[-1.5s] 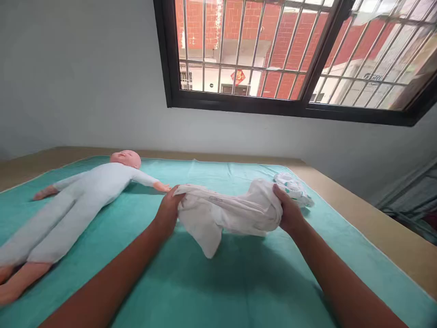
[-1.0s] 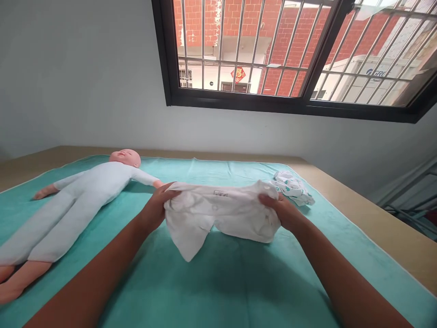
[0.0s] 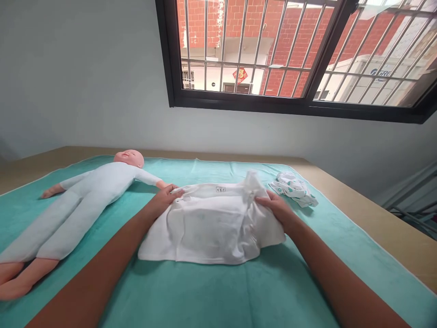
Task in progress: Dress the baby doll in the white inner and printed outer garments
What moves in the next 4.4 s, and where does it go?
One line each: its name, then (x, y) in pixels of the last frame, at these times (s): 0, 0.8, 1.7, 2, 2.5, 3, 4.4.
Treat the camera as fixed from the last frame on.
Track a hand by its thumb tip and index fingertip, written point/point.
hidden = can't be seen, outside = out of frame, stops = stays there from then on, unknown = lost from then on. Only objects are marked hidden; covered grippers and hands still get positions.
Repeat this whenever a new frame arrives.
left hand: (185, 190)/(182, 193) (183, 195)/(181, 189) (213, 211)/(215, 211) (211, 193)/(213, 197) (215, 194)/(211, 198) (214, 195)/(212, 186) (229, 199)/(232, 194)
right hand: (258, 200)/(253, 193) (257, 198)/(255, 190) (268, 202)/(261, 189) (233, 220)/(224, 213) (233, 205)/(227, 205) (220, 200)/(223, 199) (244, 178)/(239, 182)

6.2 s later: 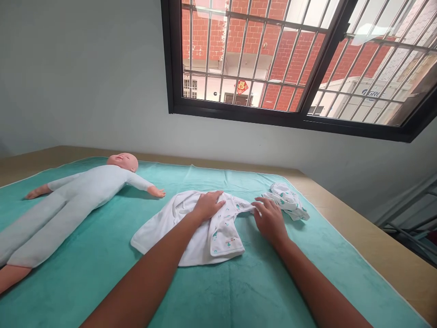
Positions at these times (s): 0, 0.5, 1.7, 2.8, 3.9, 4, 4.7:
left hand: (224, 202)/(224, 192) (225, 202)/(224, 192) (224, 203)/(225, 195) (227, 197)/(228, 192) (236, 211)/(239, 200) (235, 209)/(239, 202) (161, 212)/(158, 215)
right hand: (258, 211)/(252, 205) (276, 208)/(268, 205) (268, 207)/(266, 205) (214, 252)/(215, 223) (248, 222)/(256, 230) (251, 223)/(258, 229) (232, 230)/(228, 216)

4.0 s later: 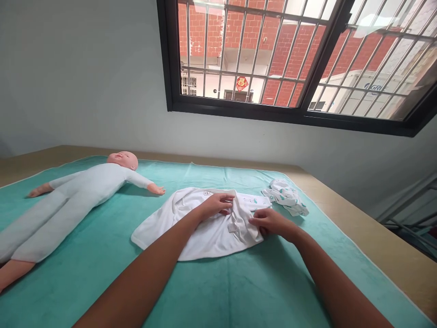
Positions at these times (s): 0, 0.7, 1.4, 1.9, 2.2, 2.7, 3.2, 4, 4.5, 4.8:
white printed baby shirt: (208, 227) (198, 225) (195, 223) (211, 221) (212, 219) (212, 219) (203, 228) (203, 228) (203, 231) (209, 227)
left hand: (235, 205)/(238, 198) (161, 208)/(158, 211) (155, 199)/(155, 202) (174, 216)/(174, 206) (171, 225)/(177, 207) (145, 194)/(150, 191) (174, 261)/(176, 240) (169, 264)/(165, 267) (184, 218)/(191, 219) (199, 202)/(204, 200)
right hand: (250, 218)/(257, 224) (231, 225)/(227, 212) (177, 211)/(176, 205) (183, 219)/(178, 206) (183, 219)/(177, 206) (181, 214)/(177, 203) (189, 208)/(193, 195) (196, 204)/(196, 194) (195, 210)/(196, 199) (215, 208)/(214, 202)

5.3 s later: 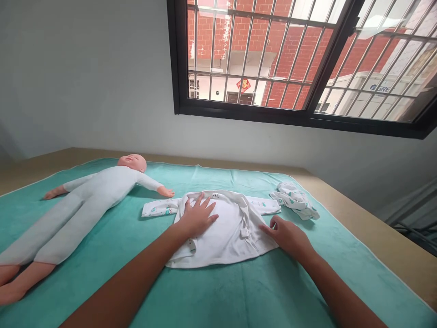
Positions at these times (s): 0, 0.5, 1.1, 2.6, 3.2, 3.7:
white printed baby shirt: (220, 231) (215, 223) (214, 224) (214, 232) stops
left hand: (217, 216)/(217, 205) (244, 247)/(250, 233) (246, 251)/(251, 234) (213, 209)/(210, 202) (206, 205)/(207, 200) (210, 210)/(212, 202)
right hand: (263, 227)/(274, 234) (259, 224)/(257, 218) (254, 241)/(261, 242) (219, 208)/(219, 210) (221, 205)/(220, 200) (212, 210)/(214, 197)

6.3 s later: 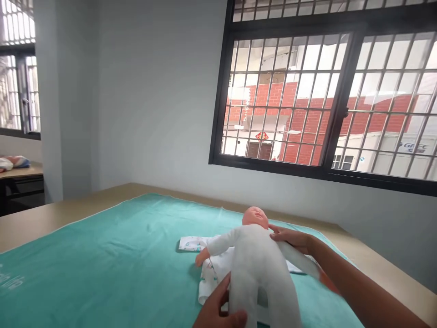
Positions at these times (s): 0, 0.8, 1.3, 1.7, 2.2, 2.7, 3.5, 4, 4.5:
white printed baby shirt: (217, 272) (249, 284) (244, 283) (210, 284) (211, 279) (211, 271) (223, 266) (253, 282) (270, 279)
baby doll in white bodysuit: (258, 262) (239, 264) (240, 257) (238, 258) (241, 261) (248, 265) hidden hidden (241, 260)
left hand: (241, 315)/(237, 270) (218, 259)/(218, 265) (216, 258)/(213, 256) (212, 256)/(213, 255) (212, 245)/(208, 247) (202, 235)/(201, 237) (221, 242)/(217, 240) (225, 237)/(221, 236) (238, 217)/(237, 220)

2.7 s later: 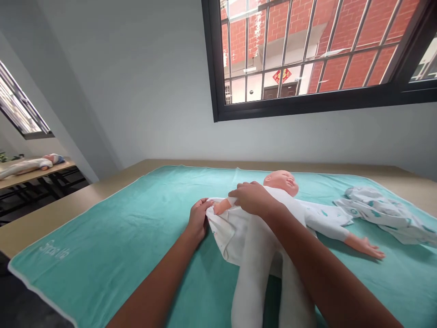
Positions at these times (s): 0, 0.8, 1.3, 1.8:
white printed baby shirt: (229, 235) (240, 231) (279, 245) (303, 244)
baby doll in white bodysuit: (272, 228) hidden hidden (262, 223)
left hand: (214, 201)/(213, 202) (235, 207)/(232, 204) (240, 201)/(236, 200) (254, 176)/(254, 180)

